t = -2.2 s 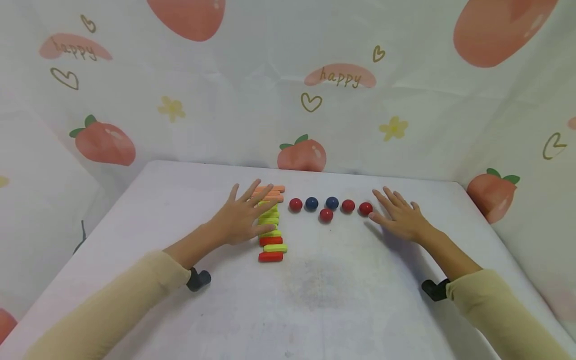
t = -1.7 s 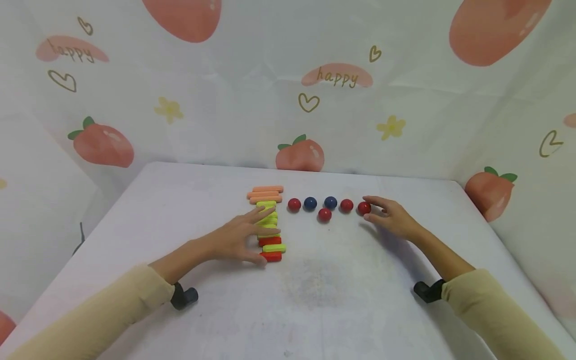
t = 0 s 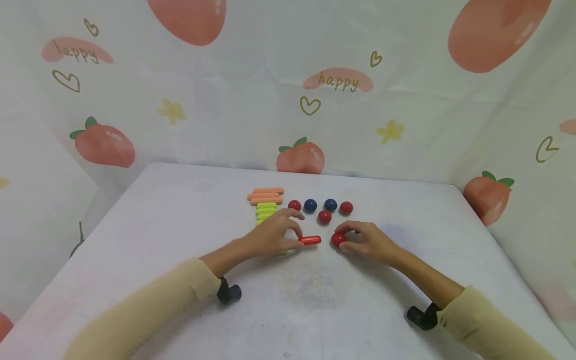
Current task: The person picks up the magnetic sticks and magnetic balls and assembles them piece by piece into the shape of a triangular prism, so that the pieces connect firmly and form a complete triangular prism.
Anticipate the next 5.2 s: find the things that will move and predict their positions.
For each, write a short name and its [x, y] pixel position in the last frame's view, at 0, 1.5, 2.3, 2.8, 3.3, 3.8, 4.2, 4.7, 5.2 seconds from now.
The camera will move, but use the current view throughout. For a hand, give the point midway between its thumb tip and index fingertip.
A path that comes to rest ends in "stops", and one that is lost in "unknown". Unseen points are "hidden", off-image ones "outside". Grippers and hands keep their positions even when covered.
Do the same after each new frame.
red magnetic ball: [337, 240] [338, 239] [343, 242] [343, 243] [345, 246] [347, 253] [347, 257] [344, 257] [343, 257]
red magnetic stick: [310, 240] [323, 229] [326, 237] [327, 237] [329, 239] [337, 238] [339, 240] [335, 241] [334, 241]
red magnetic ball: [294, 206] [297, 214] [309, 230] [310, 231] [311, 232] [327, 224] [332, 224] [329, 225] [326, 226]
yellow magnetic stick: [275, 250] [275, 250] [275, 250] [275, 250] [275, 250] [278, 250] [278, 251] [307, 253] [324, 255]
left hand: [300, 245] [297, 209] [310, 226] [311, 226] [302, 224] [268, 253] [269, 259] [298, 257] [313, 256]
right hand: [336, 241] [335, 243] [337, 245] [339, 245] [342, 248] [345, 258] [345, 262] [341, 262] [340, 263]

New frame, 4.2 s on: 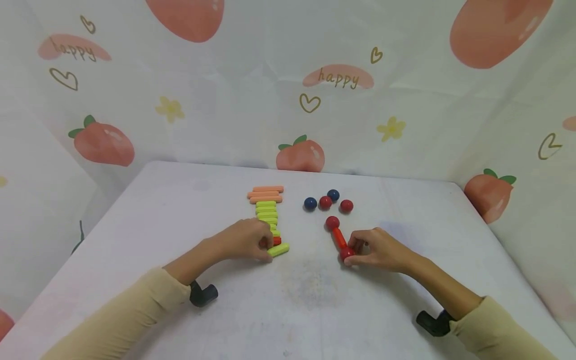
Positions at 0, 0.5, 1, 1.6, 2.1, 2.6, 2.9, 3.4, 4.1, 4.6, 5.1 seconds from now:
yellow magnetic stick: [278, 250] [307, 252] [324, 253] stops
red magnetic stick: [275, 241] hidden hidden [272, 242] [258, 244] [283, 240] [303, 231] [319, 232] stops
blue magnetic ball: [310, 204] [310, 204] [310, 204] [310, 204] [310, 204] [310, 204] [310, 204] [310, 204] [309, 205] [305, 222] [306, 248]
left hand: [268, 257] [298, 256] [313, 255] [272, 243] [258, 247] [281, 239] [300, 226] [317, 226] [310, 203] [305, 223] [304, 250]

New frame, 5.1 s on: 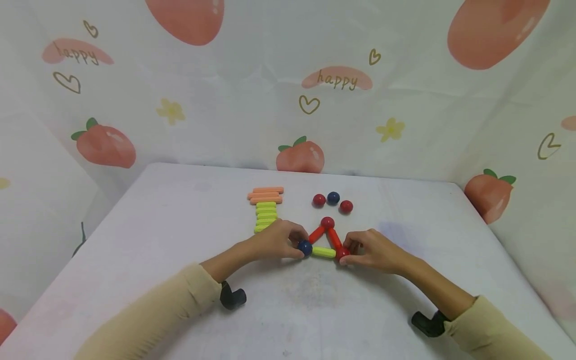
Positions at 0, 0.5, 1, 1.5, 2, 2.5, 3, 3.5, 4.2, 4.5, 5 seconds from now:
yellow magnetic stick: [269, 235] [269, 235] [269, 235] [269, 235] [269, 235] [269, 236] [273, 238] [304, 216] [330, 211] stops
left hand: [304, 250] [304, 253] [305, 253] [309, 251] [270, 228] [263, 239] [266, 242] [303, 221] [316, 210] [285, 211] [264, 228]
right hand: [340, 261] [330, 224] [320, 224] [328, 228] [341, 246] stops

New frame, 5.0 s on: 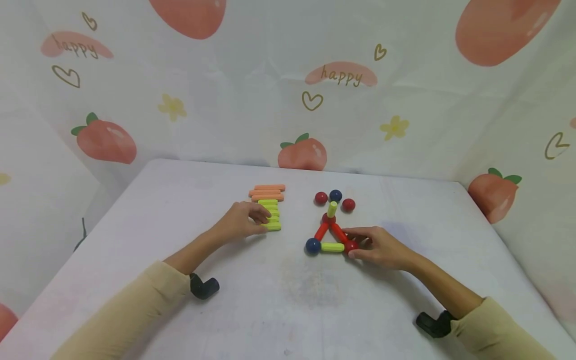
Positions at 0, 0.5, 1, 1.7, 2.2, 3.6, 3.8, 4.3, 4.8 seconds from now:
yellow magnetic stick: [271, 227] [271, 228] [298, 223] [315, 238] stops
red magnetic ball: [321, 198] [321, 198] [321, 198] [321, 198] [321, 198] [315, 215] [315, 228] [318, 218] [321, 231]
left hand: [265, 226] [266, 228] [296, 228] [313, 243] [309, 209] [313, 216] [313, 226] [316, 222] [320, 232]

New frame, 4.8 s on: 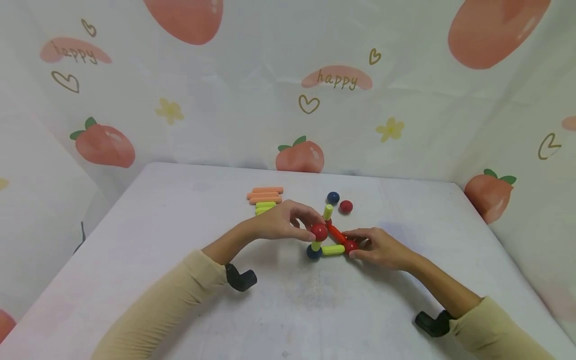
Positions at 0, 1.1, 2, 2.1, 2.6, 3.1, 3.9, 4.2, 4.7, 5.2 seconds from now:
left hand: [317, 233] [319, 195] [329, 195] [328, 190] [326, 200] [330, 197] [310, 195] [274, 191] [255, 198] [253, 200]

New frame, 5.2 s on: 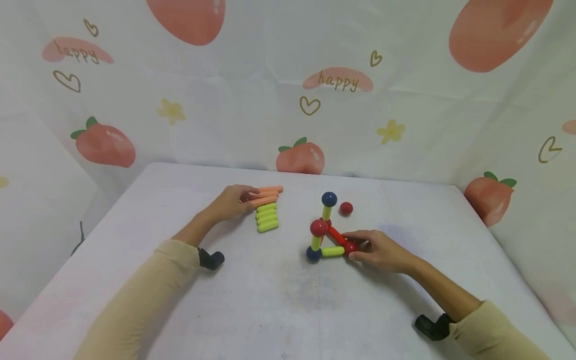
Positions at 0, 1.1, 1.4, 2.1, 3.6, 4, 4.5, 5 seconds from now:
long orange magnetic stick: [262, 202] [320, 215] [323, 215] [323, 215] [324, 216] [324, 216] [324, 216] hidden
yellow magnetic stick: [268, 226] hidden hidden hidden [269, 230] [276, 231] [315, 207] [324, 213]
left hand: [253, 200] [316, 230] [320, 226] [327, 209] [265, 225] [275, 224] [310, 199] [319, 205]

